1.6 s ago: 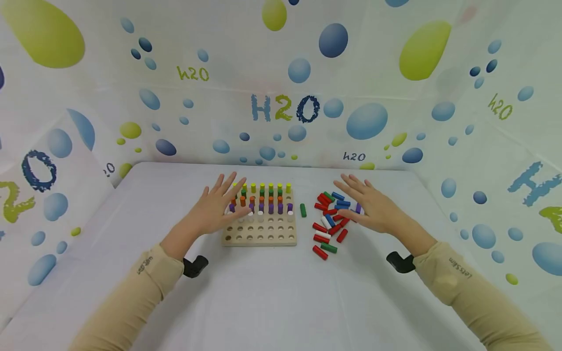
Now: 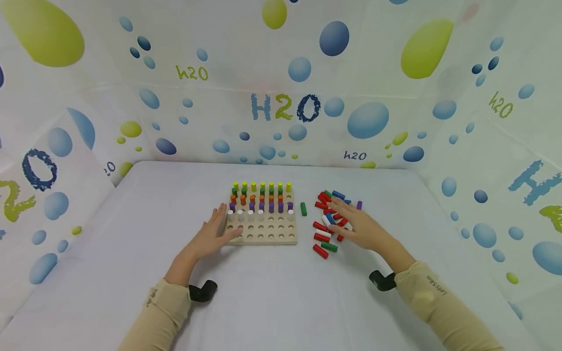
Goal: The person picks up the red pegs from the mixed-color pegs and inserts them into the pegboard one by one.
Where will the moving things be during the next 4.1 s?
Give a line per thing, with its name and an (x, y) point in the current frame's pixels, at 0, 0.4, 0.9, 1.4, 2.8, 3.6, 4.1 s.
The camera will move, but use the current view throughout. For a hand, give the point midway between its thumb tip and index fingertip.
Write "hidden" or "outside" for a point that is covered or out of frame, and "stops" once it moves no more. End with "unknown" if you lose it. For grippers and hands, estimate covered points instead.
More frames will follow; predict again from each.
red wooden peg: (321, 238) (321, 238) (321, 238) (321, 238) (319, 236) (317, 231) (313, 224)
right hand: (321, 217) (315, 225) (310, 231) (307, 236) (307, 239) (308, 230) (308, 221)

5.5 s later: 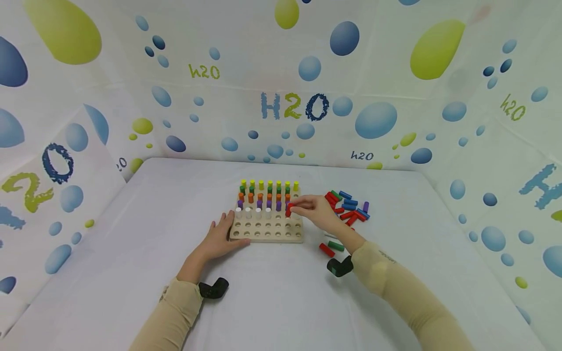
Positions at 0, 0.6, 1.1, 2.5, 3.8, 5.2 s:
red wooden peg: (289, 210) (270, 209) (259, 211) (238, 219) stops
right hand: (284, 206) (265, 205) (252, 206) (231, 215) (229, 218) (245, 213)

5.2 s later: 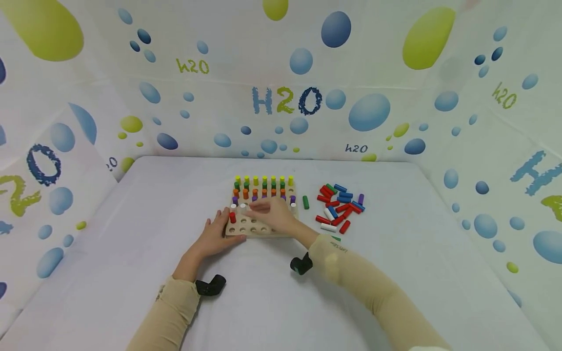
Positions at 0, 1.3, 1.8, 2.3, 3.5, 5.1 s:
right hand: (240, 209) (265, 213) (279, 215) (291, 219) (310, 222) (309, 242)

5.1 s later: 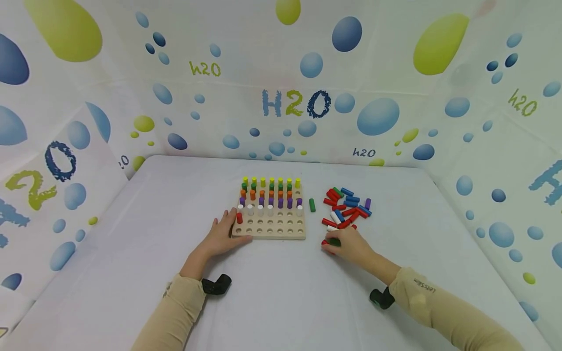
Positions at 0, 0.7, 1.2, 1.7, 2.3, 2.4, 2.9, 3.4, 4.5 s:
red wooden peg: (326, 245) (325, 245) (325, 245) (326, 246) (328, 235) (329, 233) (326, 226) (321, 222) (291, 215)
right hand: (315, 245) (316, 248) (314, 248) (314, 241) (323, 231) (324, 229) (322, 221) (316, 218) (287, 211)

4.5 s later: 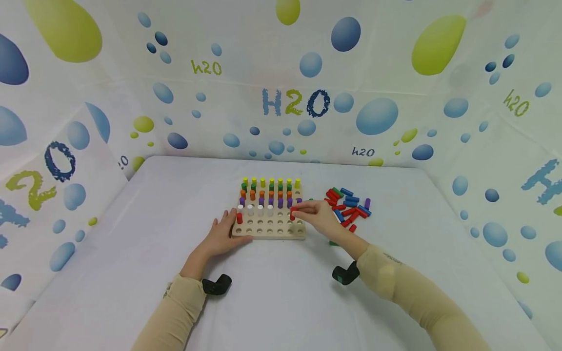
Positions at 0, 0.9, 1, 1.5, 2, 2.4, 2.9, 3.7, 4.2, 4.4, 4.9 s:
red wooden peg: (292, 214) (269, 211) (267, 212) (256, 213) (250, 216) stops
right hand: (287, 210) (262, 207) (259, 207) (248, 209) (241, 211) (242, 212) (242, 213) (242, 214) (249, 214) (254, 215) (265, 215)

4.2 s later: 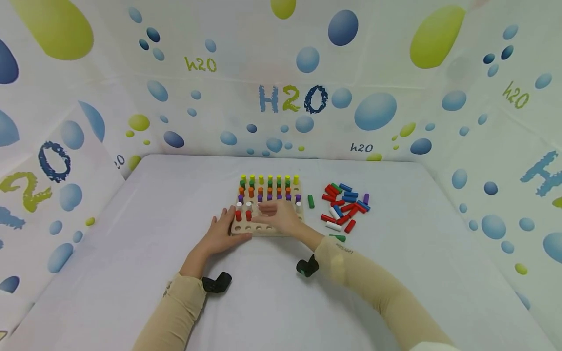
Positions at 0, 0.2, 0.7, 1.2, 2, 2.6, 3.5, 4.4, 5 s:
right hand: (248, 212) (252, 212) (263, 213) (277, 212) (300, 212) (310, 207) (315, 207) (315, 213) (312, 219)

